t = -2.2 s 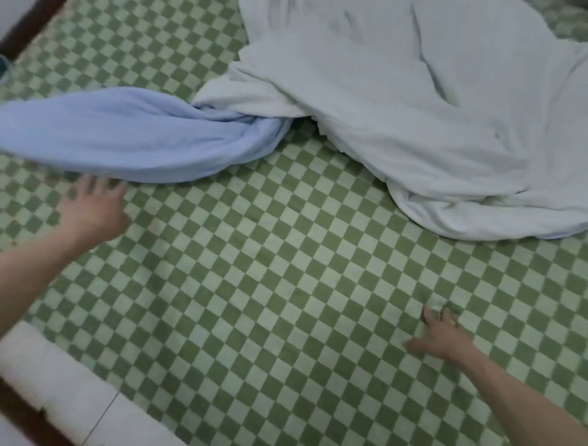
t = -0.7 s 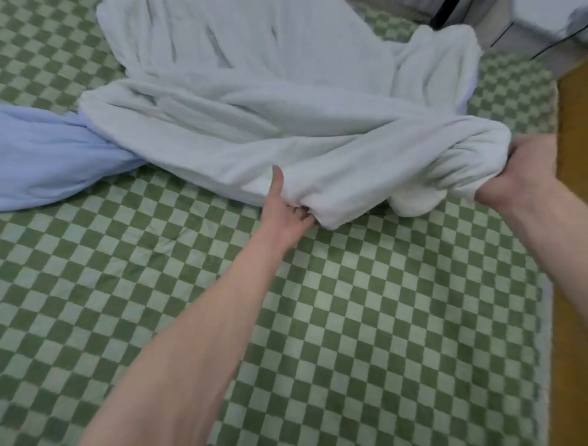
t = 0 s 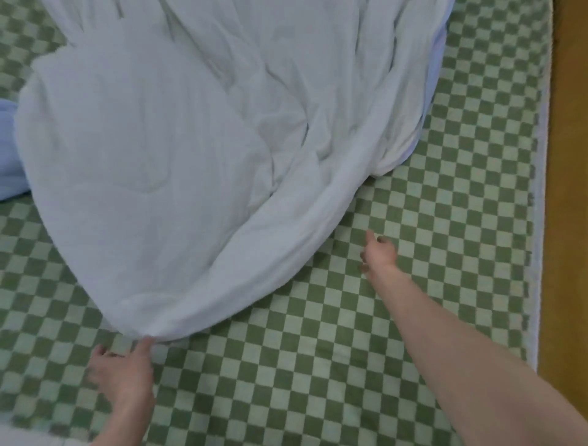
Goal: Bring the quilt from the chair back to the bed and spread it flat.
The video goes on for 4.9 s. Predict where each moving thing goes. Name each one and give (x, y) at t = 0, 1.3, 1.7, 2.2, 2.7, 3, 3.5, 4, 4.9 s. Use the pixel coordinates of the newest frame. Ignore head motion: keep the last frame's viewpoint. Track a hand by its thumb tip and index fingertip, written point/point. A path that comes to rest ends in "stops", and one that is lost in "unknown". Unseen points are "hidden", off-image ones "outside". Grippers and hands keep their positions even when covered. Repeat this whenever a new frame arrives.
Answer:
white quilt with blue trim: (234, 143) (215, 136) (261, 157) (278, 208) (306, 246) (309, 248) (328, 253) (312, 264) (292, 301)
left hand: (151, 333)/(110, 345) (199, 264)/(205, 231) (199, 304)/(210, 298) (254, 422)/(258, 377) (257, 401)/(257, 399) (284, 369)/(282, 367) (314, 354)/(319, 346) (272, 335)/(275, 340) outside
right hand: (367, 231)/(376, 239) (288, 189)/(289, 190) (434, 344)/(432, 338) (373, 423)/(382, 409) (457, 433)/(446, 420) outside/(385, 445) (461, 422)/(449, 418) outside outside

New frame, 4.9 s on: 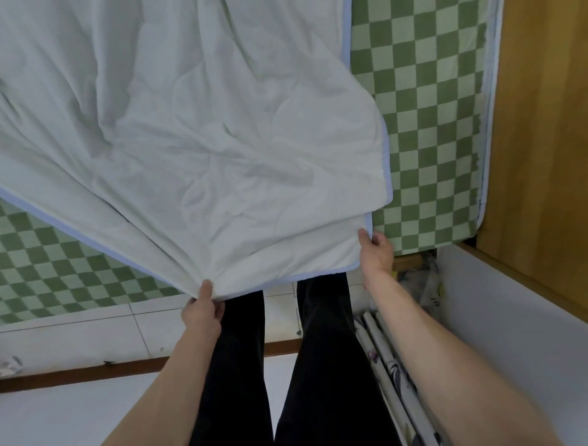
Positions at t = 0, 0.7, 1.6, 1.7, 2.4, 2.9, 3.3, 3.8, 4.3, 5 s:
white quilt with blue trim: (193, 124) (200, 127) (186, 111) (185, 112) (193, 130) (198, 160) (195, 172) (191, 177) (164, 187) (116, 207)
left hand: (212, 280)/(210, 286) (201, 109)/(169, 103) (116, 60)/(111, 71) (120, 62)/(111, 70) (160, 130)/(141, 128) (153, 252)/(151, 259) (160, 273)/(158, 282) (167, 275)/(156, 283) (14, 196)/(21, 206) outside
right hand: (363, 231)/(360, 239) (368, 114)/(375, 113) (342, 40)/(343, 13) (334, 31)/(347, 16) (363, 183)/(368, 188) (353, 249)/(358, 247) (357, 246)/(362, 242) (356, 242)/(362, 244) (209, 262)/(241, 250) (182, 277)/(243, 253)

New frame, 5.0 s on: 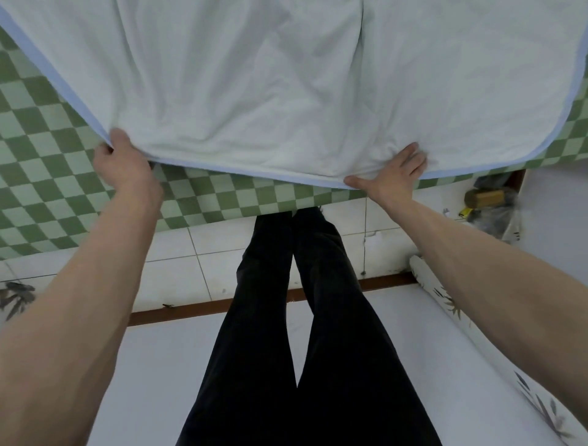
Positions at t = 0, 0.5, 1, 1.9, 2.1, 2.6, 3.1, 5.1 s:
white quilt with blue trim: (303, 78) (299, 100) (293, 104) (262, 85) (229, 87) (135, 70) (111, 101) (132, 99)
left hand: (120, 131)/(129, 140) (134, 174)/(133, 180) (130, 214)/(90, 220) (5, 73)/(24, 89) outside outside outside outside
right hand: (344, 180)/(417, 152) (347, 178)/(415, 160) (327, 188)/(323, 193) (237, 190)/(264, 180) (214, 193)/(262, 185) (200, 194)/(268, 185) (191, 196)/(268, 187) (216, 204)/(216, 209)

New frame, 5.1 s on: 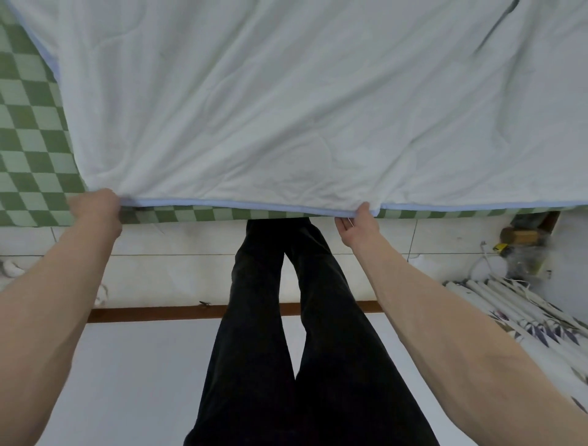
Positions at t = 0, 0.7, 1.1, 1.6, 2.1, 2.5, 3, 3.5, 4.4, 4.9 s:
white quilt with blue trim: (317, 97) (292, 71) (303, 35) (296, 33) outside outside (20, 4) (3, 41) outside outside
left hand: (114, 194)/(118, 204) (81, 108)/(72, 119) outside outside outside outside outside outside outside outside
right hand: (360, 198)/(351, 204) (324, 185)/(327, 189) (268, 162)/(307, 167) (219, 148)/(279, 142) (220, 148)/(275, 139) (97, 161)/(135, 146) (29, 159)/(83, 184) outside outside outside

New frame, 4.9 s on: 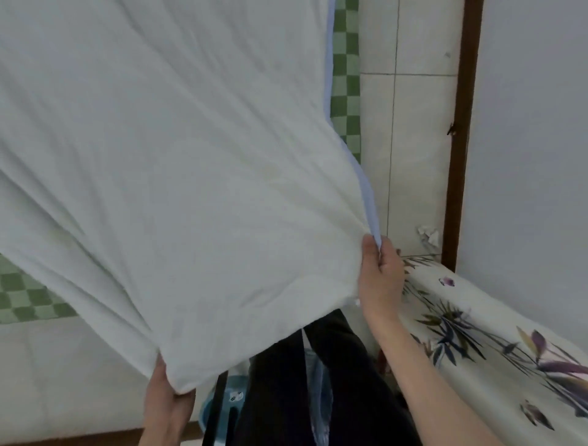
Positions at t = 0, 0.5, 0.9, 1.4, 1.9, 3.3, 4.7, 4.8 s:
white quilt with blue trim: (175, 156) (188, 156) (190, 170) (175, 192) (167, 192) (194, 141) (214, 4) outside
left hand: (169, 348)/(187, 341) (215, 314)/(215, 313) (215, 327)/(212, 329) (143, 347)/(152, 345) (135, 310)/(141, 321) (359, 229)/(338, 229) (358, 52)/(325, 45) (359, 50)/(326, 45)
right hand: (367, 238)/(360, 257) (308, 292)/(309, 279) (330, 279)/(332, 278) (335, 271)/(330, 279) (327, 273)/(328, 275) (319, 106)/(310, 113) outside outside

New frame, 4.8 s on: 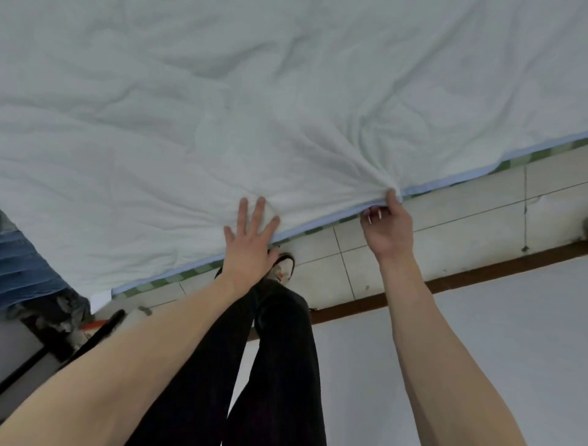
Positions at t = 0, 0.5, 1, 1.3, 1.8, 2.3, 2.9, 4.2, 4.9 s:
white quilt with blue trim: (271, 110) (343, 93) (437, 81) (476, 55) (526, 11) outside outside outside outside
left hand: (274, 251)/(273, 220) (367, 231)/(356, 204) (459, 206)/(450, 178) (463, 183)/(459, 162) (539, 178)/(526, 167) outside outside outside outside
right hand: (381, 193)/(376, 187) (460, 167)/(442, 160) (556, 125)/(531, 134) outside outside outside outside outside outside

